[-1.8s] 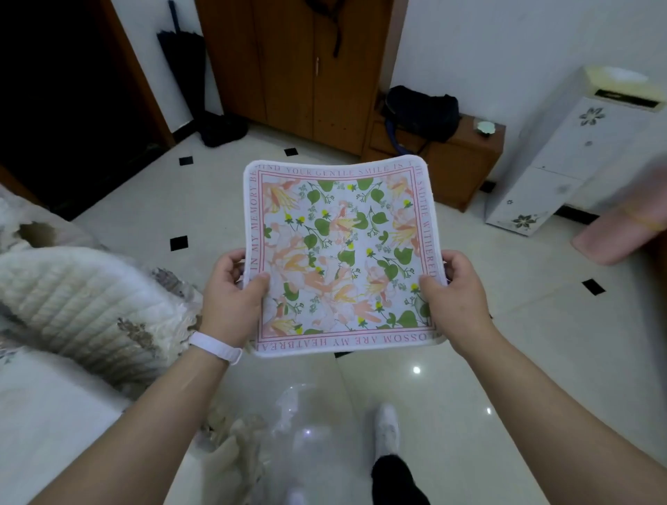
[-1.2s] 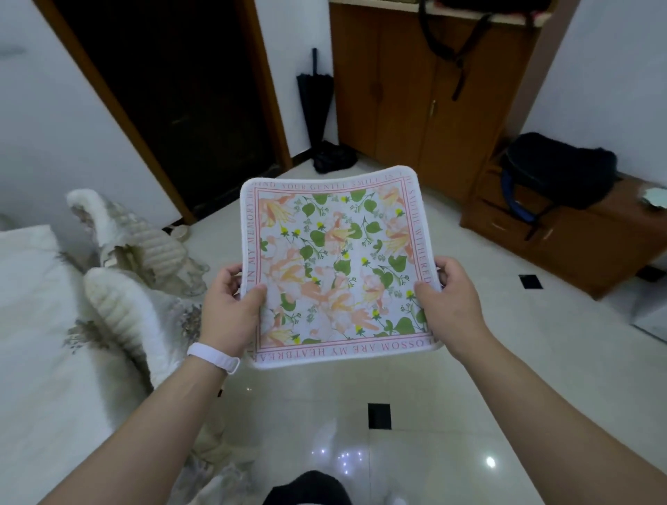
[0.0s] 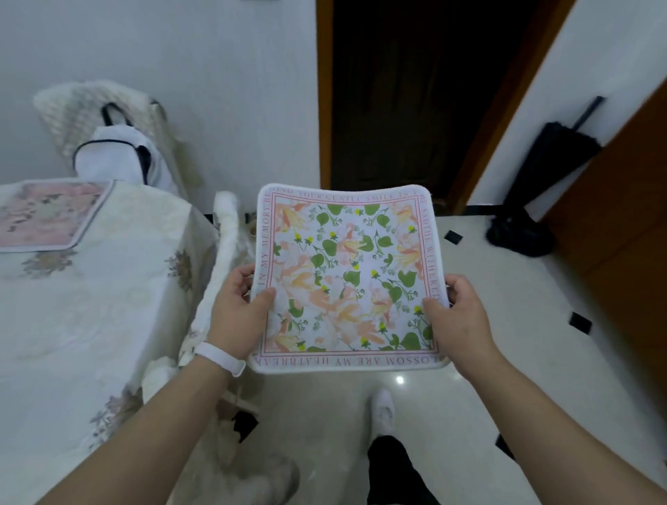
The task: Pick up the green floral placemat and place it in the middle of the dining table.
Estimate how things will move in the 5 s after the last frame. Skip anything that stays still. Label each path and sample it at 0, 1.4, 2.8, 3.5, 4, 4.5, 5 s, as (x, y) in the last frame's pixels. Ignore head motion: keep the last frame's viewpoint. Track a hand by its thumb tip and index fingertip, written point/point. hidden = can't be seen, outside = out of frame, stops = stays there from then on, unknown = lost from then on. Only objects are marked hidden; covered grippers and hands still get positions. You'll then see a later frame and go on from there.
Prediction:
green floral placemat with lettered border: (348, 277) (115, 235) (120, 290) (122, 297) (120, 296) (114, 292) (107, 287)
left hand: (271, 288)/(266, 270) (58, 281)/(37, 272) (70, 317)/(40, 320) (63, 299)/(44, 304) (77, 329)/(46, 344) (118, 326)/(89, 342) (154, 310)/(116, 333)
right hand: (428, 298)/(431, 283) (173, 201)/(163, 190) (174, 247)/(177, 239) (178, 258)/(171, 256) (134, 236)/(132, 233) (90, 241)/(81, 241) (154, 252)/(142, 245)

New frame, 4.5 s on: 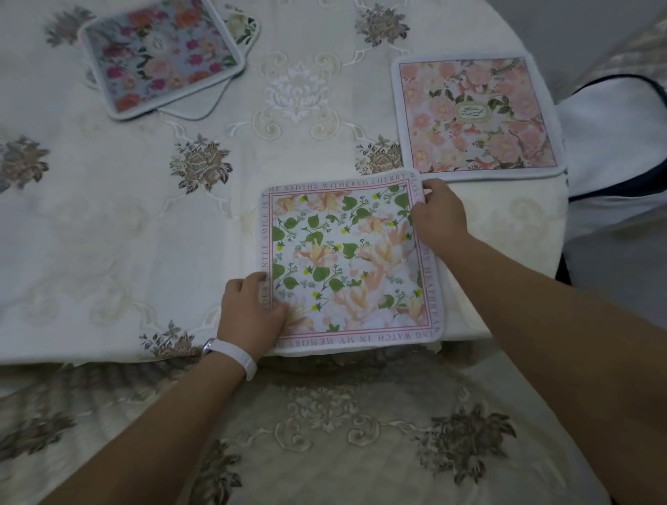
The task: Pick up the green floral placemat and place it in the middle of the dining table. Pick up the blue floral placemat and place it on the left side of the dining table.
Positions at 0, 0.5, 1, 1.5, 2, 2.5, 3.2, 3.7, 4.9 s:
green floral placemat with lettered border: (348, 258) (343, 259) (334, 258) (326, 252) (327, 251) (327, 242) stops
left hand: (283, 303)/(264, 276) (297, 355)/(273, 306) (279, 356)/(263, 302) (269, 348)/(252, 295) (270, 349)/(252, 296) (236, 349)/(235, 319) outside/(23, 455) outside outside
right hand: (419, 202)/(419, 188) (410, 305)/(423, 275) (397, 342)/(408, 287) (388, 339)/(400, 283) (388, 339)/(401, 282) (351, 332)/(355, 303) (152, 455)/(162, 397) outside outside

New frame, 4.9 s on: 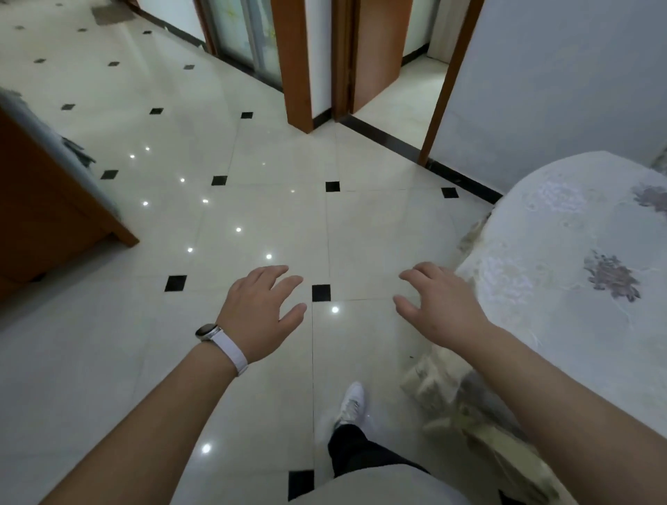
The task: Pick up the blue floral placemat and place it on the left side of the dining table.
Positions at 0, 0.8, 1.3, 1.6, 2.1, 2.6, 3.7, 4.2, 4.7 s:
left hand: (299, 307)/(296, 285) (401, 123)/(402, 127) (456, 77)/(465, 79) (513, 86)/(523, 86) (624, 103)/(635, 105) outside outside outside outside
right hand: (397, 295)/(402, 275) (469, 149)/(479, 147) (515, 115)/(530, 117) (566, 135)/(581, 140) (661, 159)/outside outside outside outside outside

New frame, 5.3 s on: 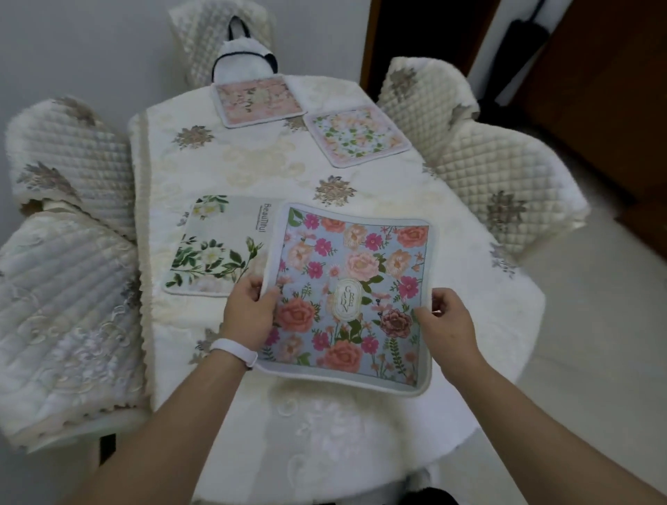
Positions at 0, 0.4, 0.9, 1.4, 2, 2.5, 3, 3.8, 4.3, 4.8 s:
blue floral placemat: (347, 298) (503, 327) outside outside outside (629, 125) (581, 112) (485, 143) (461, 178) (433, 207)
left hand: (276, 286)/(274, 286) (428, 304)/(417, 300) (614, 315)/(605, 310) (629, 256)/(625, 252) (612, 158)/(606, 155) (586, 126)/(581, 125) (566, 128)/(562, 129) (484, 184)/(481, 188) (481, 222)/(483, 225) (459, 245)/(459, 249)
right hand: (418, 303)/(421, 298) (584, 333)/(590, 326) outside outside outside (666, 116)/(666, 109) (593, 92)/(592, 86) (478, 107)/(476, 101) (436, 146)/(433, 143) (403, 179)/(398, 179)

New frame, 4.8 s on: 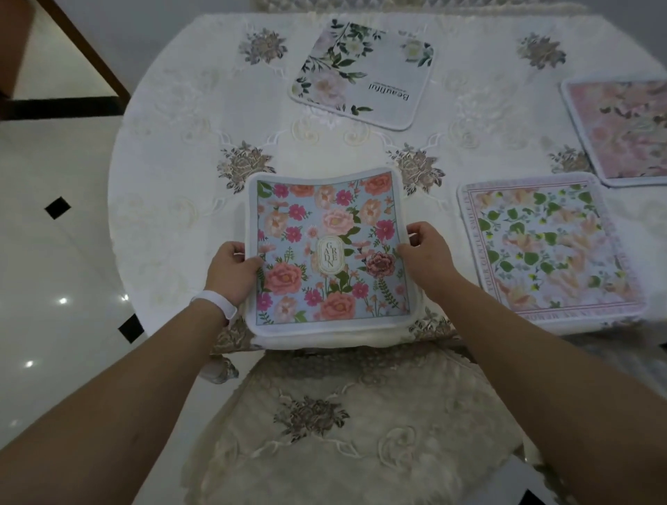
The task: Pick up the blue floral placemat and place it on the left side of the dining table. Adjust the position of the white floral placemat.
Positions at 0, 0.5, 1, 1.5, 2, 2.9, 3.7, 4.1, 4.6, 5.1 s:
left hand: (259, 256)/(253, 252) (263, 263)/(256, 255) (282, 327)/(260, 289) (277, 340)/(251, 289) (274, 345)/(260, 306) (270, 350)/(262, 324) (178, 359)/(176, 304) outside outside outside
right hand: (400, 243)/(401, 235) (401, 252)/(405, 238) (393, 318)/(399, 290) (398, 335)/(398, 291) (401, 333)/(399, 298) (401, 338)/(401, 300) (308, 335)/(318, 294) (174, 341)/(185, 291) outside outside

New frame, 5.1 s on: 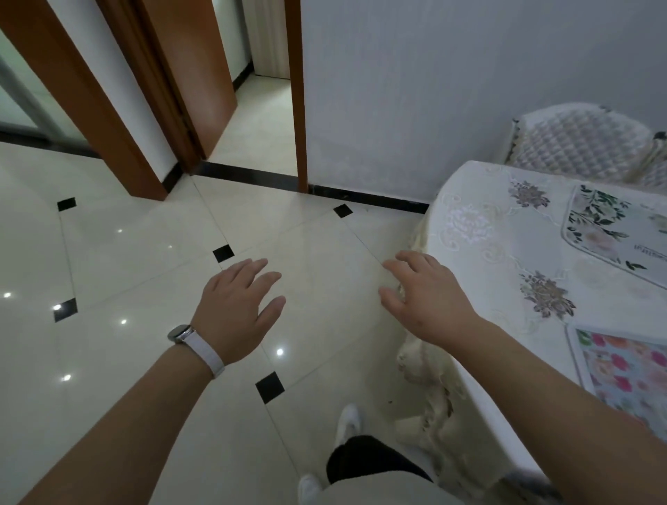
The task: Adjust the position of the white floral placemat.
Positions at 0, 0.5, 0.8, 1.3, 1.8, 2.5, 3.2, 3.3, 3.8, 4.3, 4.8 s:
white floral placemat printed "Beautiful": (625, 234) (625, 234) (625, 234) (625, 234) (625, 234) (625, 234) (621, 233) (620, 237) (616, 248) (612, 242) (578, 225)
left hand: (279, 298)/(275, 283) (305, 178)/(301, 177) (351, 127)/(345, 126) (405, 97)/(405, 94) (436, 76)/(446, 78) (518, 110)/(528, 115) (556, 163)/(564, 167) (560, 169)/(567, 173) (592, 185)/(598, 188) (584, 182)/(582, 181) (543, 173)/(540, 173)
right hand: (384, 287)/(388, 263) (379, 180)/(382, 170) (416, 137)/(421, 132) (462, 119)/(470, 119) (478, 106)/(491, 109) (548, 153)/(561, 163) (575, 214)/(580, 230) (578, 219)/(581, 236) (590, 237)/(595, 258) (588, 243)/(590, 247) (569, 231)/(577, 235)

